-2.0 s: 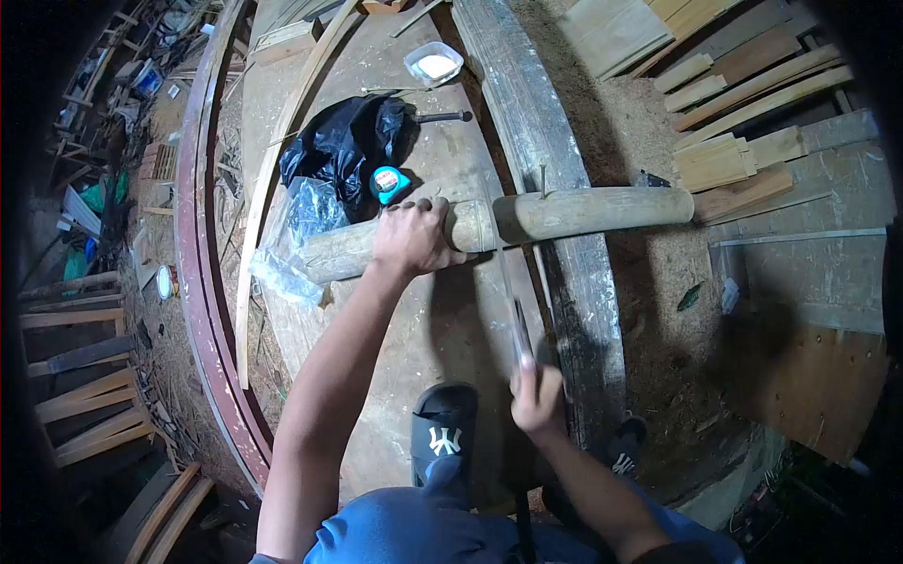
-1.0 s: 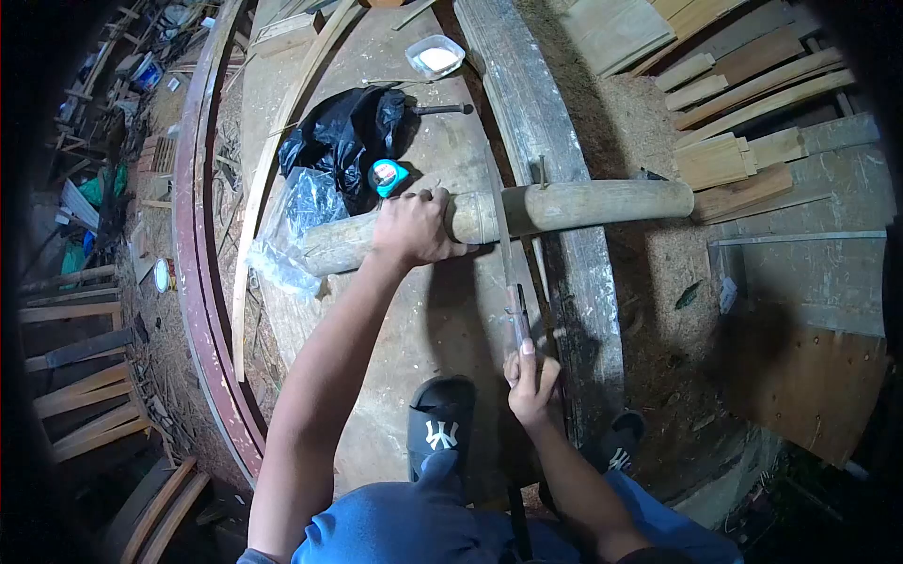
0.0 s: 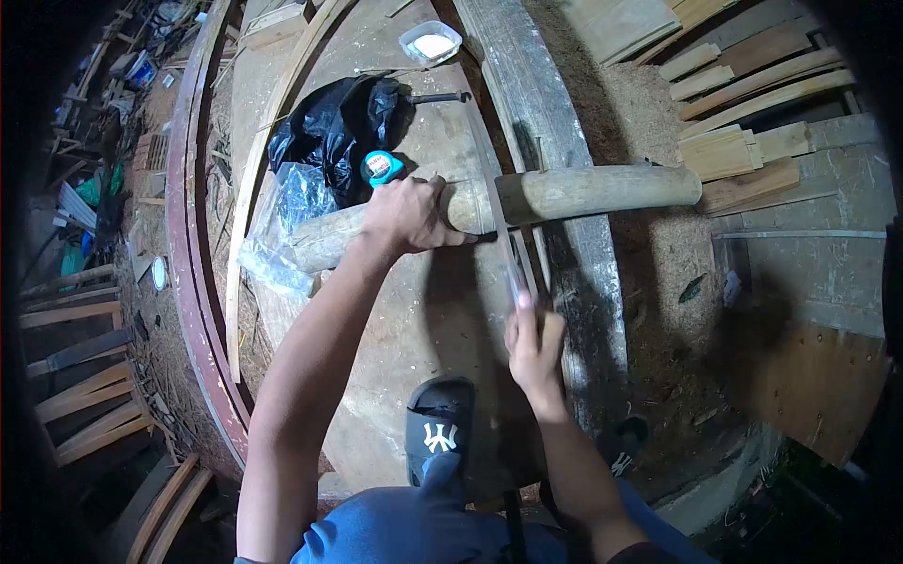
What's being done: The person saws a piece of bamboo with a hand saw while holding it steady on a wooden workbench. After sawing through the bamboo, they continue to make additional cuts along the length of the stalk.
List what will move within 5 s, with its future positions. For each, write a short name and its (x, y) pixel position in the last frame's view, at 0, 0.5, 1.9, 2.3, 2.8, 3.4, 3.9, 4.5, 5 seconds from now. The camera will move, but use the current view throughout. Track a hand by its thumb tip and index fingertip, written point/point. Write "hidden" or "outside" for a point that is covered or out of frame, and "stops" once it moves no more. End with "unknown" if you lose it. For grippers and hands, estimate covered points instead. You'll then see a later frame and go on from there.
hand saw: (505, 237) (501, 233) (520, 296) (520, 290) (515, 241) (515, 252) (518, 272) (512, 244) (498, 209)
right hand: (520, 298)/(513, 335) (517, 301)/(513, 341) (531, 357)/(524, 392) (530, 345)/(524, 382) (528, 296)/(518, 334) (534, 316)/(525, 353) (533, 328)/(526, 365) (537, 296)/(533, 341) (518, 255)/(516, 303)

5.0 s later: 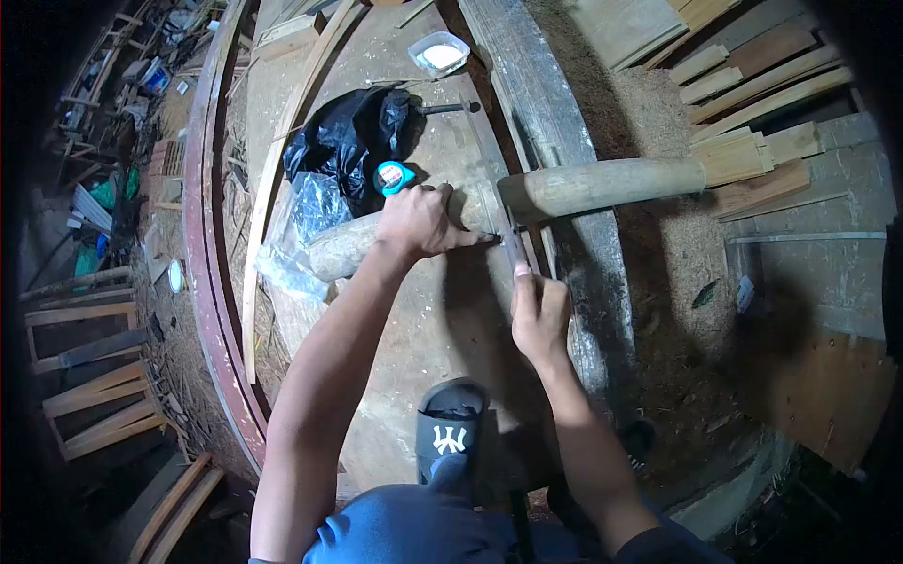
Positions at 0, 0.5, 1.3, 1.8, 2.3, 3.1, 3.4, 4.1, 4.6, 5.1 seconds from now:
thick bamboo stalk: (502, 202) (500, 192) (501, 196) (505, 201) (501, 203) (501, 204) (509, 208) (524, 188) (531, 192) (536, 197)
hand saw: (505, 219) (523, 250) (524, 261) (508, 229) (527, 272) (511, 217) (520, 216) (540, 221) (554, 225) (549, 221)
left hand: (479, 236)/(440, 200) (481, 228)/(436, 199) (471, 232)/(445, 193) (471, 236)/(449, 192) (470, 238)/(449, 193) (476, 241)/(446, 197) (484, 245)/(455, 192) (512, 222)/(463, 174) (509, 230)/(470, 190) (514, 234)/(477, 189)
right hand: (524, 263)/(523, 309) (549, 298)/(543, 344) (535, 316)/(542, 351) (518, 272)/(529, 310) (536, 324)/(542, 362) (524, 248)/(537, 292) (539, 251)/(552, 295) (561, 271)/(562, 306) (578, 261)/(588, 307) (570, 251)/(577, 294)

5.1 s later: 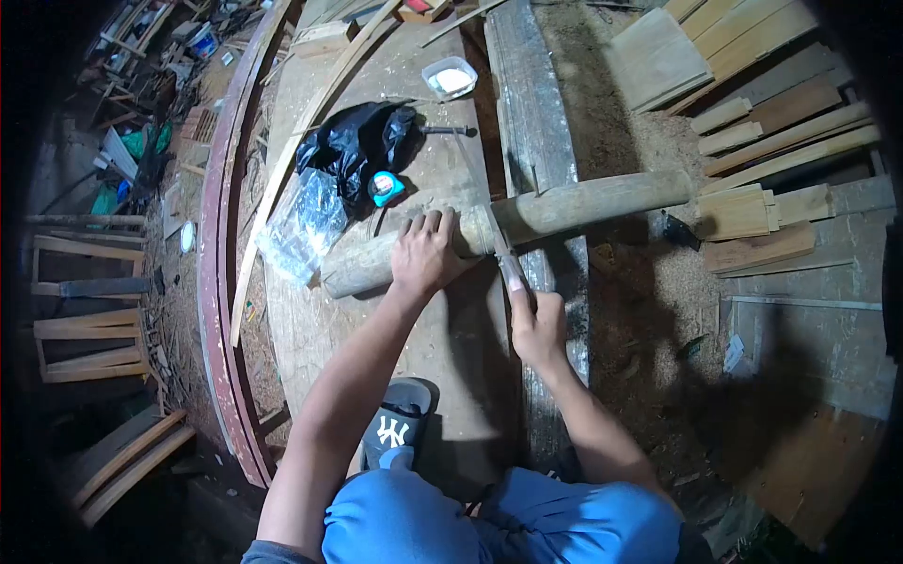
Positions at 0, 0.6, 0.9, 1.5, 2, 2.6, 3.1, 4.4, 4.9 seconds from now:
hand saw: (502, 245) (511, 280) (516, 302) (503, 277) (502, 253) (517, 308) (513, 295) (526, 273) (512, 274)
left hand: (480, 255)/(452, 208) (472, 261)/(445, 221) (470, 262)/(443, 225) (473, 257)/(444, 221) (475, 261)/(447, 221) (476, 259)/(446, 223) (475, 258)/(450, 220) (474, 259)/(443, 219) (474, 253)/(449, 204)
right hand: (515, 275)/(521, 317) (523, 322)/(527, 359) (526, 345)/(524, 371) (514, 313)/(519, 353) (518, 293)/(523, 334) (532, 351)/(529, 379) (527, 337)/(531, 373) (548, 321)/(538, 355) (538, 320)/(527, 357)

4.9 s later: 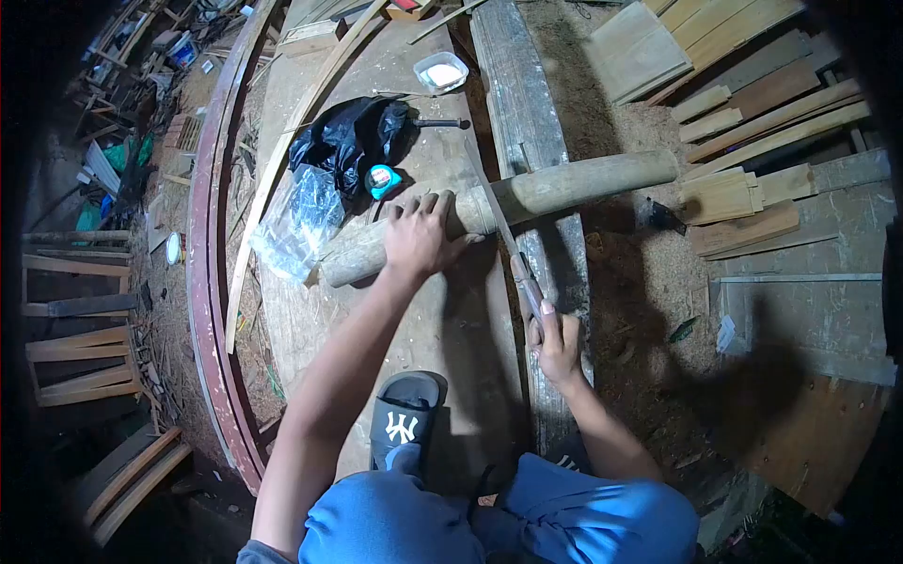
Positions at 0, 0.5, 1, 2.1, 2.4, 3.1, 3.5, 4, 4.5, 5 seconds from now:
thick bamboo stalk: (499, 203) (492, 192) (492, 193) (482, 196) (486, 202) (485, 200) (487, 204) (485, 203) (485, 196) (493, 198)
hand saw: (516, 257) (513, 256) (523, 249) (509, 266) (522, 262) (527, 257) (504, 260) (504, 262) (502, 258) (497, 227)
left hand: (476, 240)/(449, 192) (467, 226)/(434, 192) (466, 232)/(442, 189) (457, 231)/(431, 194) (460, 240)/(435, 196) (457, 236)/(437, 183) (467, 238)/(433, 192) (462, 241)/(430, 204) stops
right hand: (545, 300)/(536, 339) (535, 298)/(531, 342) (548, 300)/(548, 339) (534, 307)/(534, 350) (554, 308)/(557, 348) (533, 320)/(539, 345) (524, 306)/(524, 337) (527, 304)/(524, 340) (524, 300)/(525, 335) (523, 260)/(525, 302)

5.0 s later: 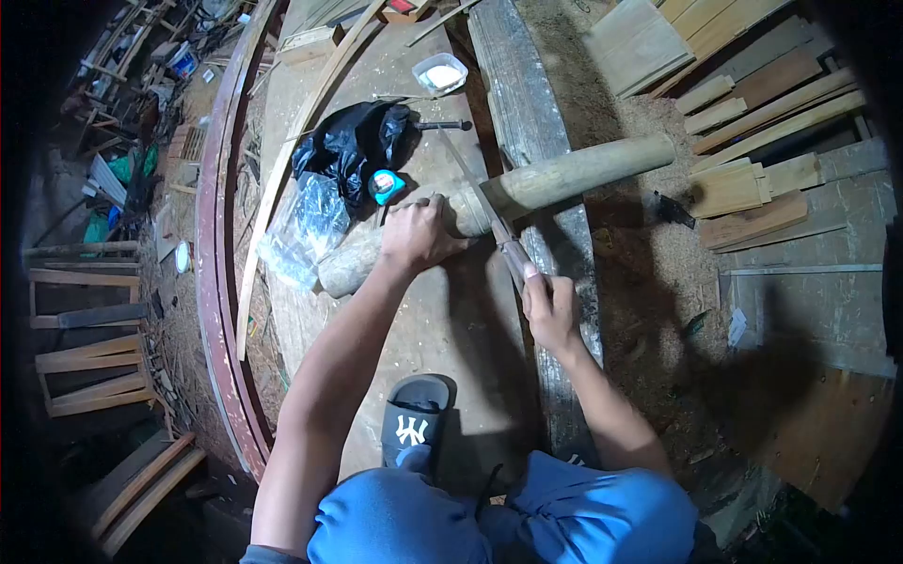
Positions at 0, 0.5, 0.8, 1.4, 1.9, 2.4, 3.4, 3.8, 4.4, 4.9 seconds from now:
hand saw: (501, 230) (504, 243) (493, 221) (520, 280) (523, 277) (509, 255) (517, 257) (508, 249) (511, 260) (509, 260)
right hand: (528, 263)/(531, 305) (529, 283)/(527, 323) (517, 248)/(527, 294) (548, 322)/(547, 362) (549, 318)/(546, 357) (534, 292)/(539, 333) (545, 298)/(542, 338) (534, 288)/(534, 327) (534, 301)/(535, 340) (532, 294)/(535, 335)

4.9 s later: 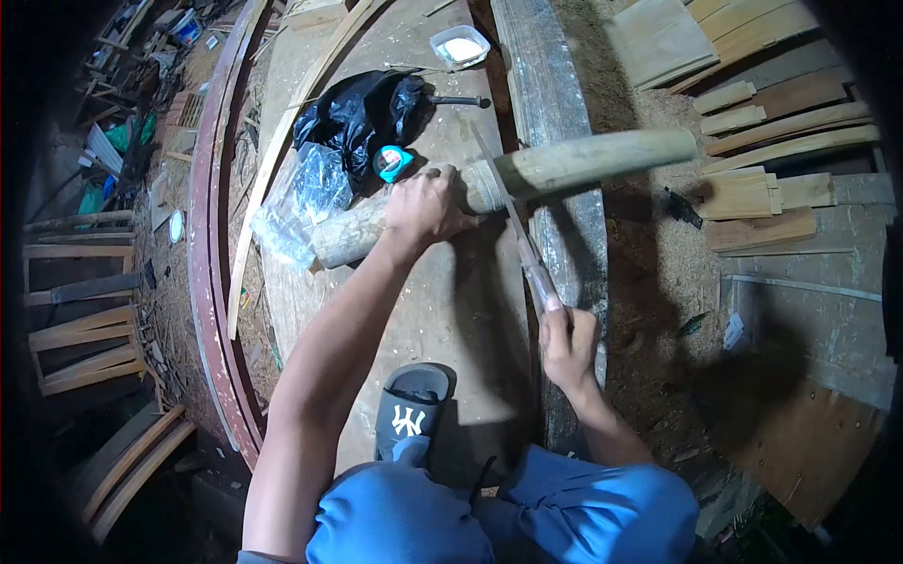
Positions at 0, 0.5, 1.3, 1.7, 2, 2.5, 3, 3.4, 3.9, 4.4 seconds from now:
thick bamboo stalk: (502, 180) (505, 172) (507, 173) (514, 201) (515, 206) (513, 209) (511, 209) (513, 212) (514, 214) (506, 202)
hand saw: (528, 254) (520, 198) (575, 266) (560, 293) (549, 290) (547, 292) (540, 297) (544, 300) (537, 264) (549, 285)
left hand: (476, 215)/(446, 178) (481, 209)/(444, 179) (485, 210)/(450, 171) (477, 237)/(461, 186) (478, 243)/(449, 192) (478, 244)/(451, 194) (481, 246)/(445, 204) (481, 248)/(452, 198) (483, 249)/(457, 199) (478, 238)/(449, 189)
right hand: (549, 293)/(548, 336) (549, 223)/(552, 274) (605, 322)/(591, 363) (584, 347)/(573, 380) (575, 343)/(563, 376) (573, 342)/(564, 375) (559, 346)/(556, 382) (568, 344)/(561, 385) (561, 298)/(563, 344) (575, 335)/(565, 373)

